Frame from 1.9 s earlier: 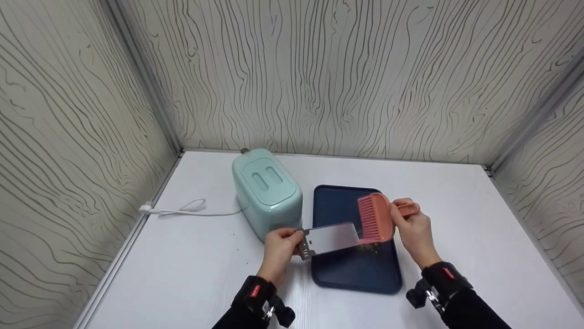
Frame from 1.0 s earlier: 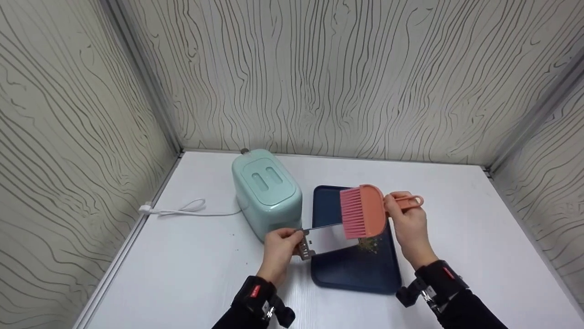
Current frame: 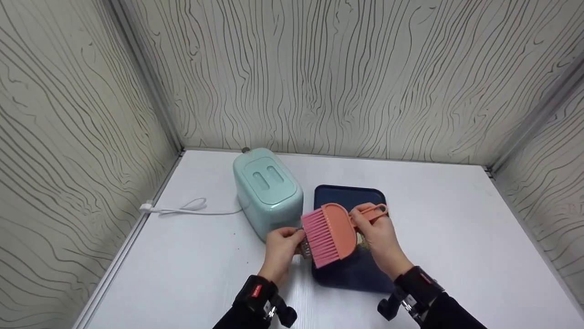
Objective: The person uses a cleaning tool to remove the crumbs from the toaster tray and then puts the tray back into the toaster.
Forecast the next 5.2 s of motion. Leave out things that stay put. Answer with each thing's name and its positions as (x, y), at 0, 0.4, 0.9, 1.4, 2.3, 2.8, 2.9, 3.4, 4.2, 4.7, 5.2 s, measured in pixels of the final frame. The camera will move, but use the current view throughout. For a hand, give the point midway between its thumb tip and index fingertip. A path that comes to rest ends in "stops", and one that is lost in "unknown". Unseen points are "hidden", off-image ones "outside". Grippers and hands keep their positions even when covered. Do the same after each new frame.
metal toaster crumb tray: (305, 247) (306, 246) (315, 242) (328, 239) (328, 238) (329, 236) (329, 236) (330, 238) (327, 236) stops
orange brush with pink bristles: (337, 231) (339, 234) (350, 232) (376, 229) (385, 228) (389, 223) (389, 220) (374, 214) (381, 231) (385, 234) (387, 234)
right hand: (358, 219) (358, 223) (368, 222) (392, 222) (404, 222) (410, 218) (410, 216) (397, 215) (404, 227) (407, 231) (408, 230)

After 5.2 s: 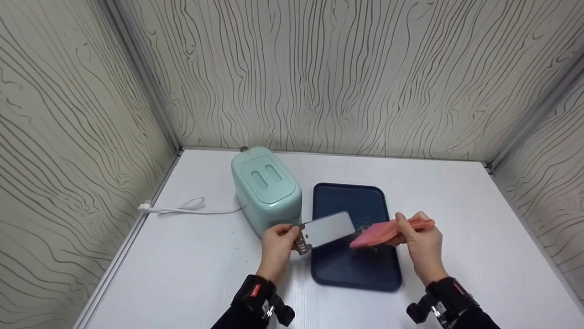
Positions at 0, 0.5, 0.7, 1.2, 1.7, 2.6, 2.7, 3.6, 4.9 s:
metal toaster crumb tray: (326, 231) (326, 230) (325, 230) (325, 231) (325, 233) (325, 233) (325, 233) (333, 220) (346, 209)
orange brush with pink bristles: (386, 232) (413, 214) (429, 209) (448, 226) (453, 233) stops
left hand: (306, 235) (305, 236) (305, 236) (305, 236) (306, 237) (305, 237) (305, 237) (317, 235) (339, 239)
right hand: (407, 228) (435, 214) (446, 215) (458, 232) (464, 243) (467, 261) (467, 263) (416, 244) (349, 244)

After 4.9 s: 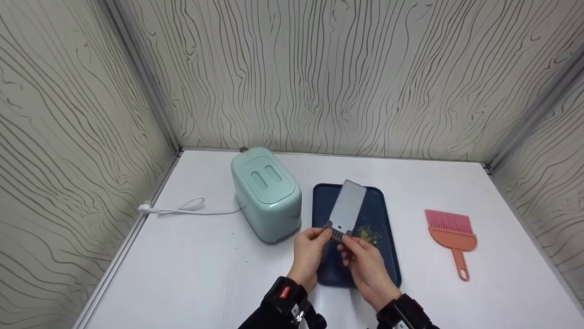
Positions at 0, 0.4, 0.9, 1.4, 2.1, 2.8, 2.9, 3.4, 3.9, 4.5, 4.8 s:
metal toaster crumb tray: (346, 209) (344, 208) (341, 211) (350, 210) (349, 211) (339, 217) (337, 219) (321, 237) (308, 251) (295, 259) (293, 260)
left hand: (338, 239) (343, 245) (350, 253) (324, 231) (259, 185) (259, 181) (258, 181) (253, 180) stops
right hand: (349, 244) (356, 242) (363, 241) (371, 239) (370, 240) (362, 245) (361, 247) (346, 260) (335, 275) (321, 283) (318, 284)

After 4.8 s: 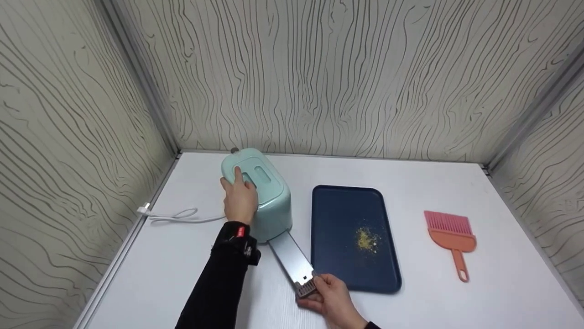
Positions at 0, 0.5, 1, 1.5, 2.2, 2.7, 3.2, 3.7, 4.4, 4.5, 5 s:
metal toaster crumb tray: (293, 262) (292, 260) (293, 258) (294, 256) (295, 255) (290, 254) (288, 253) (288, 251) (286, 249) stops
dark blue tray: (354, 238) (353, 235) (353, 231) (354, 230) (357, 224) stops
right hand: (318, 287) (317, 282) (319, 278) (321, 277) (323, 273) (315, 272) (312, 269) (311, 265) (304, 261) (305, 261) (301, 256)

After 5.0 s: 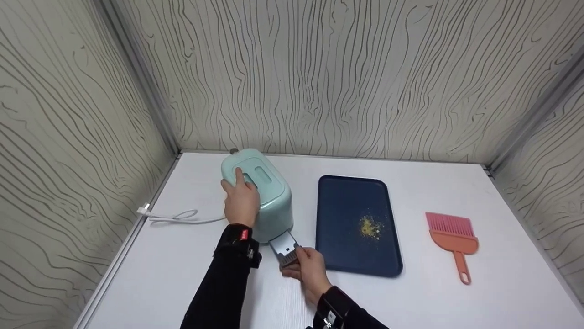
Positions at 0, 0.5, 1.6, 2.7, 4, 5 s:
right hand: (302, 258) (299, 254) (294, 245) (292, 242) (291, 244) (301, 232)

